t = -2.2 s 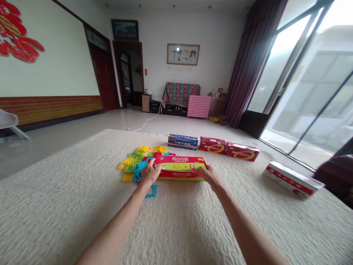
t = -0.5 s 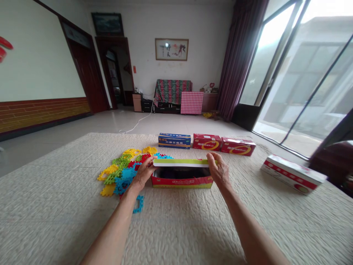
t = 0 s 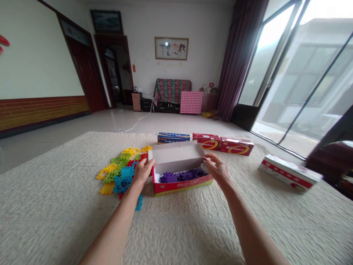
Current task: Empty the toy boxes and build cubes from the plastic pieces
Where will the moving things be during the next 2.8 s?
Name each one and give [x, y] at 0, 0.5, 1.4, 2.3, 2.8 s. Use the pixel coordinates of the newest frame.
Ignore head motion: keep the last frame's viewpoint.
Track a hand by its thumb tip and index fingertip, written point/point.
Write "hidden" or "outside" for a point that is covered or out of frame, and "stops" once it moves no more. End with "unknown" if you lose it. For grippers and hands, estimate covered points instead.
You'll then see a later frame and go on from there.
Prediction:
red and lime-green cardboard box: [181, 175] [181, 178] [167, 160] [155, 146] [154, 143]
bunch of purple plastic pieces: [182, 176] [181, 179] [167, 166] [154, 162] [153, 190]
left hand: [154, 159]/[154, 161] [158, 169]/[156, 162] [139, 157]/[143, 143] [123, 153]/[121, 143] [125, 147]/[123, 138]
right hand: [207, 160]/[204, 157] [206, 170]/[203, 162] [193, 163]/[191, 150] [181, 154]/[181, 143] [179, 147]/[178, 136]

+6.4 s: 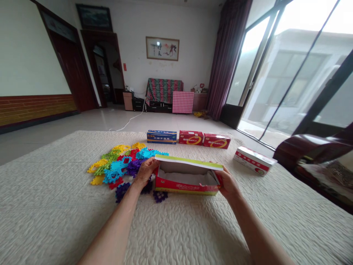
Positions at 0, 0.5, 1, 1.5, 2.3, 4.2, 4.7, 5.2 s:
red and lime-green cardboard box: [187, 178] [188, 181] [189, 180] [189, 179] [188, 179] [122, 133] stops
pile of multicolored plastic pieces: [119, 164] [119, 164] [119, 164] [119, 164] [119, 164] [119, 164] [119, 164] [113, 155]
left hand: [160, 161]/[161, 160] [160, 162]/[161, 158] [158, 161]/[163, 158] [161, 167]/[164, 160] [160, 170]/[164, 165] [110, 138]/[107, 134] [114, 142]/[113, 143] [132, 148]/[132, 151]
right hand: [216, 169]/[214, 165] [216, 168]/[211, 164] [216, 171]/[213, 167] [217, 172]/[214, 168] [215, 176]/[214, 165] [135, 136]/[138, 131] [136, 144]/[136, 142] [134, 148]/[135, 146]

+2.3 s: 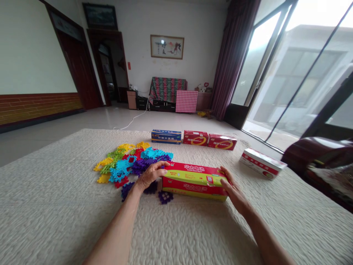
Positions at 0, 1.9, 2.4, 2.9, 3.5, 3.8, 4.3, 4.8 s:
red and lime-green cardboard box: [195, 181] [128, 132] stops
bunch of purple plastic pieces: [145, 178] [145, 178] [145, 178] [145, 178] [149, 178] [147, 180] [130, 187] [133, 189]
pile of multicolored plastic pieces: [125, 163] [125, 163] [125, 163] [127, 163] [127, 164] [125, 160] [118, 160] [108, 162]
left hand: [166, 171]/[169, 166] [115, 136]/[113, 132] [119, 140]/[118, 142] [136, 148]/[137, 150] [178, 166]/[179, 159] [164, 166]/[165, 161] [132, 162]/[136, 158] unknown
right hand: [222, 179]/[221, 167] [140, 135]/[143, 130] [140, 143]/[141, 142] [139, 148]/[140, 146] [184, 156]/[184, 154] [165, 153]/[163, 155] [162, 157]/[162, 158] [174, 151]/[174, 152]

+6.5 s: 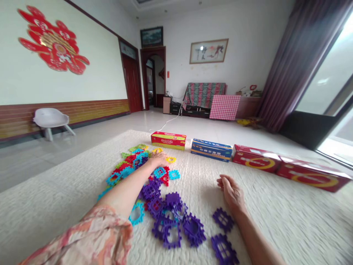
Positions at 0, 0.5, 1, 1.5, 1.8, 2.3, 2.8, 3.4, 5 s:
bunch of purple plastic pieces: [173, 216] [184, 220] [167, 202] [159, 194] [146, 185] [127, 175] [114, 181] [115, 169] [116, 184]
pile of multicolored plastic pieces: [138, 169] [132, 178] [133, 176] [138, 173] [137, 175] [128, 173] [113, 177] [119, 172] [111, 182]
left hand: [171, 164]/[169, 160] [178, 230]/[182, 204] [163, 199]/[171, 182] [155, 186]/[161, 174] [143, 180]/[149, 170] [122, 165]/[126, 160] [116, 246]/[132, 215] [111, 183]/[117, 171] unknown
right hand: [222, 177]/[219, 176] [207, 255]/[208, 213] [172, 231]/[177, 195] [160, 217]/[168, 182] [146, 208]/[155, 175] [123, 195]/[135, 169] [171, 206]/[180, 195] [120, 177]/[129, 168] [129, 152]/[128, 151]

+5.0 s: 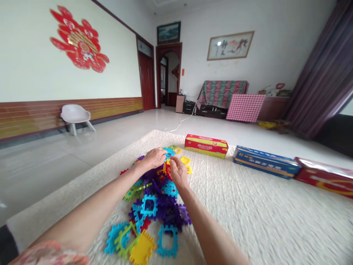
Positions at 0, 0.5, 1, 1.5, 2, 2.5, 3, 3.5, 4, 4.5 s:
bunch of purple plastic pieces: [163, 200] [151, 188] [153, 184] stops
pile of multicolored plastic pieces: [154, 195] [152, 187] [150, 185] [148, 182] [144, 174] [148, 181] [145, 191] [147, 191] stops
right hand: [174, 161]/[170, 158] [176, 176]/[174, 174] [212, 179]/[208, 176] stops

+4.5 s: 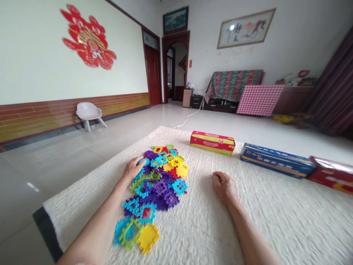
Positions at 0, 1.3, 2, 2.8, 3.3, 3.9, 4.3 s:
bunch of purple plastic pieces: [161, 190] [170, 205] [171, 207] [228, 198] [262, 211] stops
pile of multicolored plastic pieces: [156, 185] [165, 188] [166, 189] [199, 187] [205, 181] [191, 176] [194, 180]
left hand: [144, 161]/[144, 158] [156, 168]/[156, 170] [136, 194]/[142, 190] [210, 202]/[213, 197] [165, 168]/[167, 164] [168, 173]/[168, 171] [177, 182]/[176, 180]
right hand: [216, 176]/[212, 174] [216, 206]/[211, 191] outside/[136, 224] [240, 240]/[230, 223] [221, 205]/[213, 189] [187, 175]/[188, 166] [202, 185]/[202, 180]

